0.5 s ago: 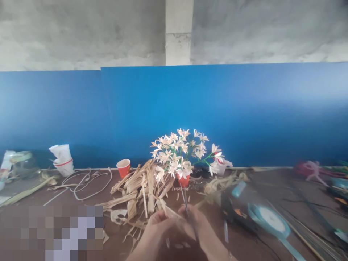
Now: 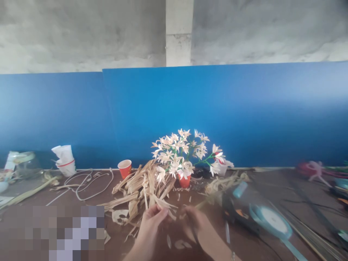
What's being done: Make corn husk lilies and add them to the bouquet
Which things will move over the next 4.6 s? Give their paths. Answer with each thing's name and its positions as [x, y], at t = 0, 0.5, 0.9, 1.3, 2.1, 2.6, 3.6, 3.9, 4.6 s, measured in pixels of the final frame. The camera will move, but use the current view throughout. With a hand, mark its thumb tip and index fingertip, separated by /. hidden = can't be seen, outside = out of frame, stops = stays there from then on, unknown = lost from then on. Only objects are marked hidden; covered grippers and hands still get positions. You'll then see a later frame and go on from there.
black-handled scissors: [189, 221] [189, 216] [186, 236] [186, 238] [189, 214] [192, 211] [191, 244] [191, 244] [193, 245]
pale corn husk piece: [164, 205] [170, 211] [163, 201] [166, 207] [171, 215] [171, 211] [161, 203] [160, 202] [160, 201]
left hand: [171, 209]/[168, 214] [171, 209]/[169, 215] [158, 204]/[158, 204] [166, 208]/[167, 212] [181, 221]/[177, 226] [179, 217]/[176, 226] [162, 203]/[160, 209] stops
right hand: [182, 223]/[181, 218] [180, 217]/[181, 215] [177, 238]/[175, 232] [172, 233]/[173, 234] [180, 220]/[181, 215] [185, 211]/[184, 210] [174, 239]/[175, 246] [175, 239]/[175, 245] [177, 243]/[177, 249]

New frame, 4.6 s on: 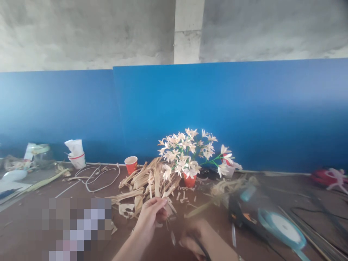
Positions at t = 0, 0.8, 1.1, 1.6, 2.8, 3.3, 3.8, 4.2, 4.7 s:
right hand: [181, 240]/[181, 246] [182, 244]/[184, 249] [182, 243]/[183, 247] [185, 252]/[182, 250] [181, 247]/[180, 248] [182, 247]/[182, 249] [180, 244]/[181, 247] [180, 245]/[181, 247] [179, 242]/[178, 243]

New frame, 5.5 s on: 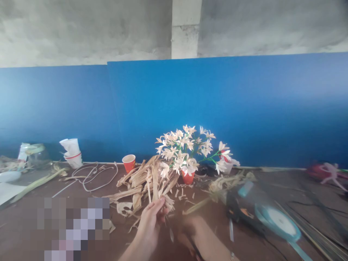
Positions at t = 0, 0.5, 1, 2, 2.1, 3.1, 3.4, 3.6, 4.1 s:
pale corn husk piece: [163, 197] [163, 197] [165, 201] [166, 201] [167, 199] [163, 198] [164, 200] [162, 197] [174, 206]
left hand: [165, 198]/[164, 201] [163, 195]/[162, 202] [165, 199]/[163, 203] [170, 204]/[165, 207] [170, 205]/[166, 207] [170, 200]/[164, 205] [171, 201]/[166, 209] [162, 195]/[161, 198] [171, 212]/[180, 210]
right hand: [175, 236]/[176, 241] [180, 239]/[181, 243] [180, 239]/[182, 244] [180, 240]/[184, 243] [182, 242]/[185, 243] [180, 210]/[180, 209] [173, 207]/[176, 215] [177, 203]/[179, 216] [174, 212]/[173, 207]

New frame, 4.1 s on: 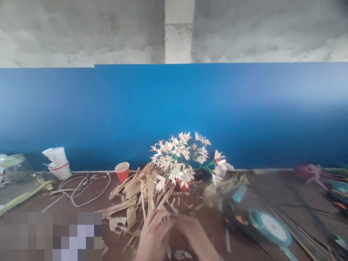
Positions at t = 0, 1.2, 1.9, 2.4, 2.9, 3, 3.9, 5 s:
pale corn husk piece: [170, 217] [165, 220] [171, 223] [165, 225] [167, 224] [167, 223] [171, 221] [171, 220]
left hand: [168, 225]/[177, 223] [163, 223]/[167, 218] [169, 228]/[171, 235] [160, 231]/[166, 236] [162, 241]/[168, 242] [162, 232]/[168, 235] [168, 226]/[172, 231] [168, 226]/[173, 229]
right hand: [171, 223]/[169, 216] [184, 222]/[180, 227] [178, 226]/[177, 233] [184, 225]/[181, 234] [185, 225]/[177, 227] [181, 228]/[174, 227] [179, 228]/[175, 233] [178, 226]/[177, 234]

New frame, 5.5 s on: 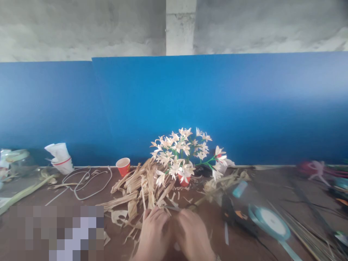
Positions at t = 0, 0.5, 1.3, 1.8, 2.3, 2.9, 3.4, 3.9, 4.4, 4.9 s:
left hand: [169, 220]/[171, 229] [166, 219]/[170, 225] [163, 218]/[167, 226] [163, 223]/[169, 227] [166, 229]/[178, 227] [168, 222]/[172, 228] [167, 220]/[168, 228] [168, 220]/[172, 225] [166, 218]/[168, 225] [167, 224]/[173, 228]
right hand: [180, 222]/[178, 229] [179, 221]/[175, 208] [186, 216]/[185, 223] [178, 237]/[180, 238] [184, 229]/[182, 231] [179, 219]/[180, 228] [180, 215]/[180, 226] [178, 219]/[178, 224] [187, 215]/[184, 221] [191, 236]/[189, 241]

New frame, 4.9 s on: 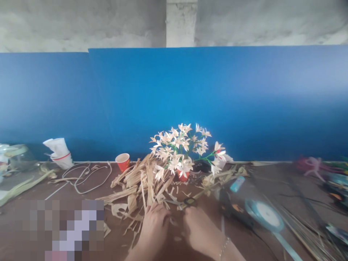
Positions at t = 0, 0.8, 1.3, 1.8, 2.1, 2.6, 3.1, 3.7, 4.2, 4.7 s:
left hand: [165, 217]/[172, 220] [172, 216]/[175, 222] [168, 215]/[171, 222] [163, 212]/[165, 218] [167, 214]/[170, 218] [166, 213]/[168, 221] [166, 213]/[168, 218] [162, 221]/[173, 219] [168, 214]/[170, 220] [169, 215]/[173, 216]
right hand: [189, 228]/[187, 232] [181, 218]/[178, 219] [179, 214]/[179, 220] [182, 209]/[181, 215] [178, 211]/[177, 216] [181, 211]/[180, 216] [177, 232]/[177, 235] [180, 227]/[177, 231] [180, 219]/[178, 220] [178, 213]/[180, 221]

